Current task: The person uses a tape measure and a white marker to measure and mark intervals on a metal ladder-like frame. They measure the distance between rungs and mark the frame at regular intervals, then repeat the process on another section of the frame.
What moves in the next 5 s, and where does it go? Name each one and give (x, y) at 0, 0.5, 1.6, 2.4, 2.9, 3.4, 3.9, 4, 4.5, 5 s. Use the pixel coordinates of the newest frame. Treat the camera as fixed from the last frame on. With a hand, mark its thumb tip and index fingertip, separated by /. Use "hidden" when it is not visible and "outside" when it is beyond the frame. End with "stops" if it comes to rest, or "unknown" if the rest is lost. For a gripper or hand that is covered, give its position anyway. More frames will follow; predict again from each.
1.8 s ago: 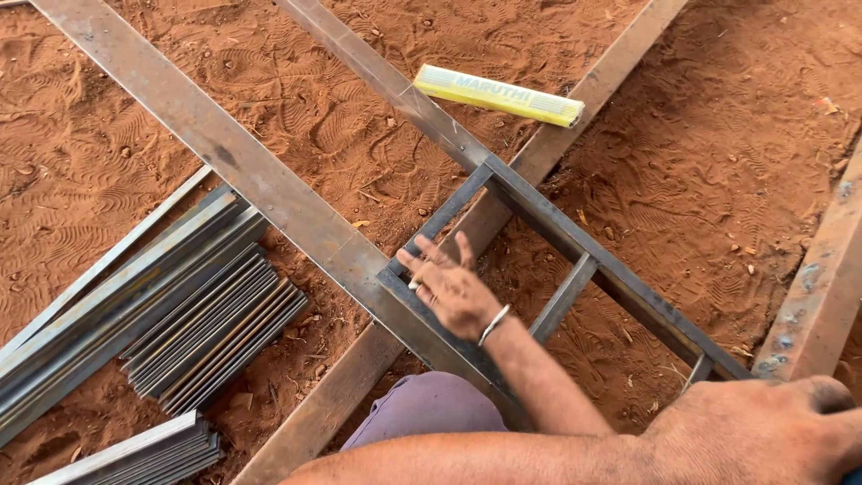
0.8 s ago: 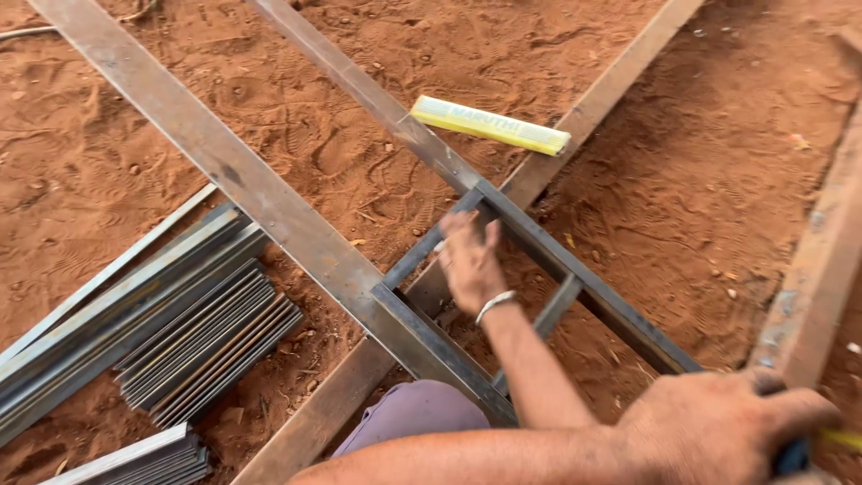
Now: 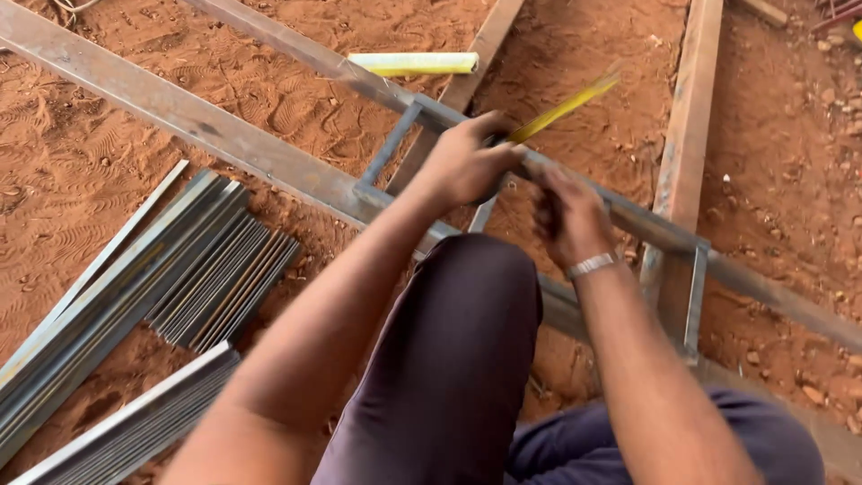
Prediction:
blue and black tape measure with yellow blade: (498, 139) (402, 289) (379, 232) (380, 229) (378, 232) (375, 231) (373, 235) (373, 236) (371, 234) (368, 230)
left hand: (523, 150)/(516, 138) (425, 250)/(416, 256) (377, 190)/(376, 201) (376, 190)/(378, 201) (374, 193)/(375, 205) (371, 191)/(371, 203) (371, 195)/(362, 202) (371, 195)/(363, 202) (371, 193)/(363, 197) (370, 189)/(363, 195)
right hand: (550, 174)/(542, 185) (515, 142)/(509, 147) (413, 109)/(412, 114) (413, 105)/(413, 112) (410, 111)/(415, 121) (405, 113)/(419, 122) (406, 117)/(423, 119) (413, 110)/(424, 111) (428, 87)/(418, 85) (434, 88)/(422, 85)

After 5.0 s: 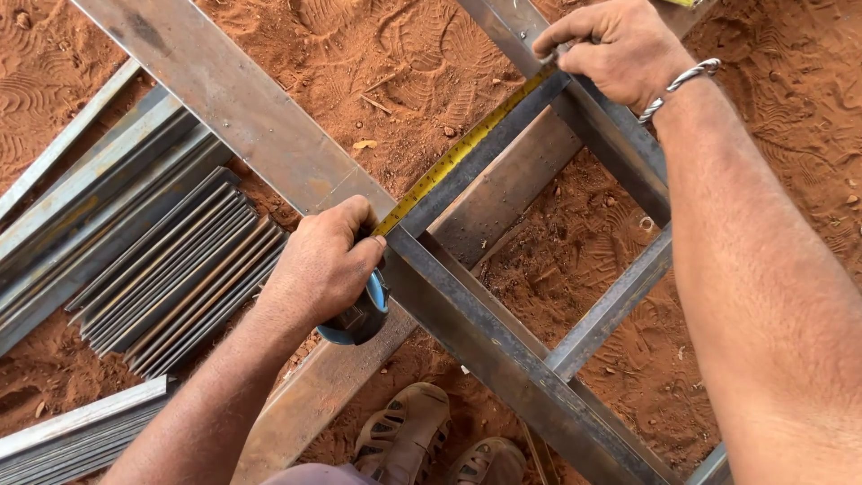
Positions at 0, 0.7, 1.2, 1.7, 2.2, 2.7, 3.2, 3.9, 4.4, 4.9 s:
blue and black tape measure with yellow blade: (356, 311) (340, 298) (341, 298) (338, 305) (347, 307) (354, 309) (355, 313) (349, 324) stops
small white chalk marker: hidden hidden hidden hidden hidden hidden (587, 82) (419, 203) (403, 210) (401, 216)
left hand: (378, 244)/(365, 248) (377, 238)/(378, 246) (374, 238)/(375, 243) (375, 244)/(371, 249) (375, 244)/(366, 249) (377, 244)/(367, 247) (376, 249)/(367, 251) (361, 255)/(353, 261) (357, 255)/(348, 258) (354, 256)/(347, 261)
right hand: (560, 60)/(541, 47) (549, 57)/(538, 51) (554, 51)/(543, 51) (559, 53)/(547, 54) (559, 54)/(547, 55) (562, 50)/(550, 45) (585, 90)/(567, 69) (418, 206)/(416, 195) (407, 209)/(406, 202) (409, 213)/(406, 207)

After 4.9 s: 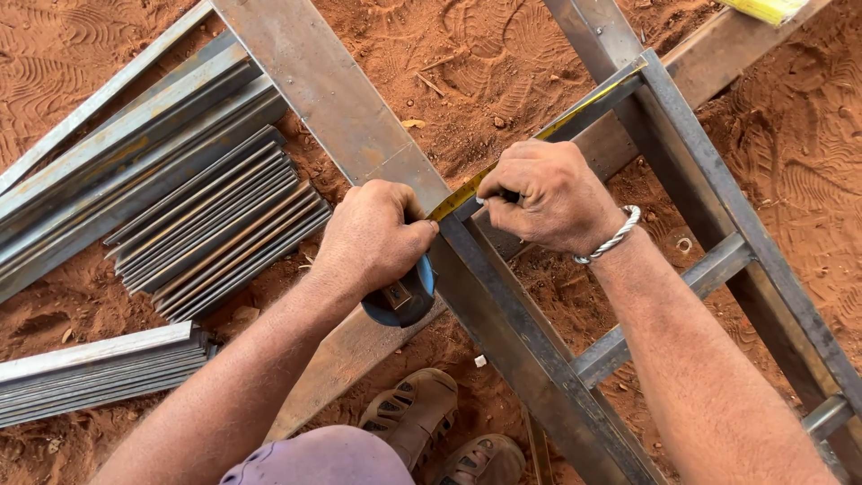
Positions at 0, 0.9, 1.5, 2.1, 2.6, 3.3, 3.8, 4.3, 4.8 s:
small white chalk marker: (482, 201) (507, 180) (509, 188) (530, 168) (524, 171) (554, 159) (548, 159) (555, 176) (572, 152)
right hand: (490, 200)/(489, 193) (514, 175)/(512, 172) (515, 180)/(514, 182) (543, 158)/(539, 160) (531, 166)/(527, 168) (573, 143)/(568, 148) (554, 155)/(554, 153) (566, 155)/(565, 162) (582, 142)/(581, 143)

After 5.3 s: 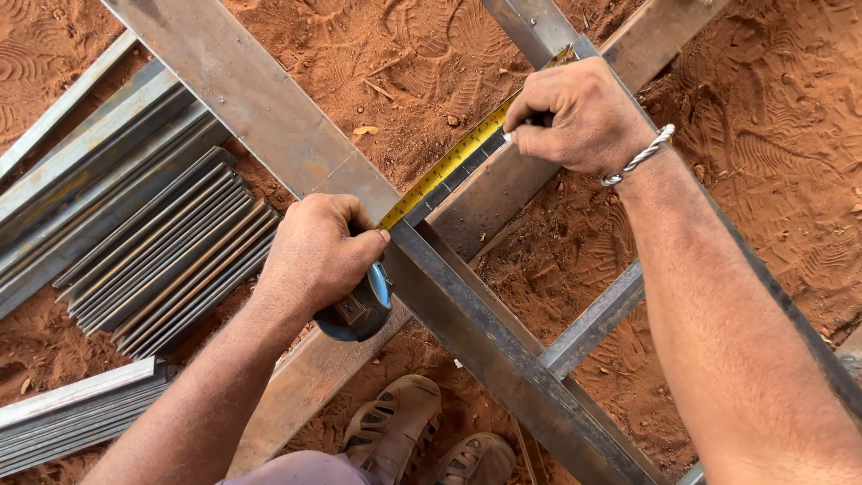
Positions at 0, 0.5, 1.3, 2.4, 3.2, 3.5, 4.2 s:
small white chalk marker: (509, 137) (554, 95) (528, 119) (529, 120) (556, 112) (556, 114) (558, 105)
right hand: (516, 125)/(512, 126) (565, 84)/(562, 92) (542, 104)/(537, 106) (541, 108)/(536, 110) (569, 100)/(564, 107) (566, 99)/(567, 106) (569, 95)/(569, 102)

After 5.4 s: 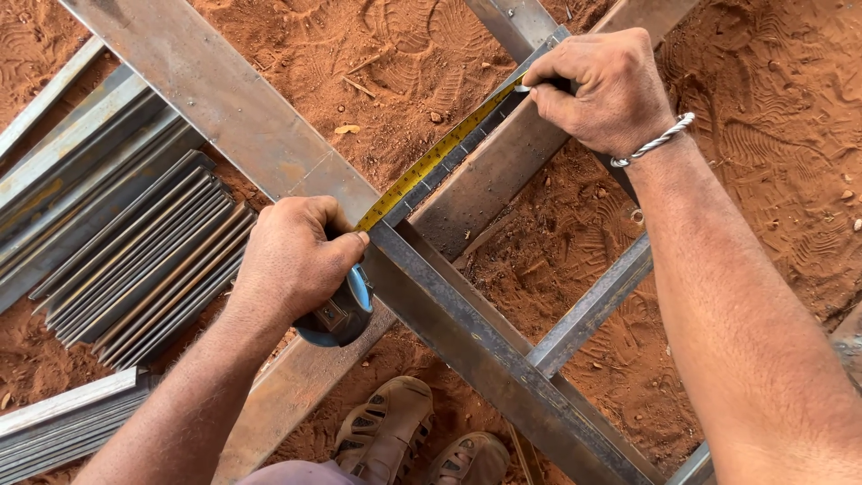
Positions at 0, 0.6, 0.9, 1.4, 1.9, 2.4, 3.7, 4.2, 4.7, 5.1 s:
blue and black tape measure with yellow blade: (335, 310) (336, 310) (337, 310) (338, 309) (341, 310) (332, 293) (332, 286) (460, 371) outside outside
small white chalk marker: (523, 89) (534, 100) (555, 75) (546, 76) (550, 86) (546, 80) (536, 89) (763, 335) outside outside
left hand: (357, 242)/(347, 247) (357, 243)/(348, 247) (358, 244)/(349, 247) (360, 243)/(350, 246) (362, 243)/(351, 246) (336, 226)/(336, 234) (313, 210)/(318, 221) (478, 251)/(469, 275) outside outside
right hand: (540, 82)/(533, 80) (549, 75)/(544, 88) (576, 57)/(569, 68) (565, 70)/(557, 67) (567, 71)/(558, 74) (566, 66)/(557, 74) (549, 78)/(545, 81) (785, 348)/(791, 333) outside outside

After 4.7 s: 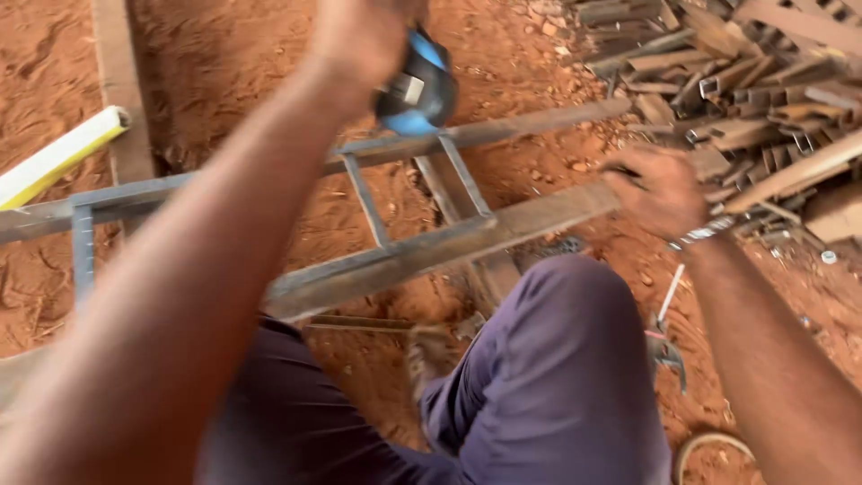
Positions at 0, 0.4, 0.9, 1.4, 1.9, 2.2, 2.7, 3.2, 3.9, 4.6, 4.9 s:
blue and black tape measure with yellow blade: (415, 86) (480, 271) (503, 240) (503, 248) (499, 247) (502, 250) (501, 246) (501, 245) (507, 257) stops
small white chalk marker: (378, 156) (484, 143) hidden hidden hidden hidden hidden hidden (438, 138) stops
left hand: (439, 21)/(431, 33) (457, 227)/(458, 237) (475, 228)/(488, 239) (476, 232)/(489, 245) (475, 229)/(490, 240) stops
right hand: (606, 173)/(597, 162) (474, 148)/(469, 141) (432, 170)/(421, 162) (444, 182)/(439, 169) (440, 179)/(436, 165) (444, 177)/(438, 166) (440, 181)/(435, 167) (438, 166)/(436, 160) (438, 139)/(438, 136) stops

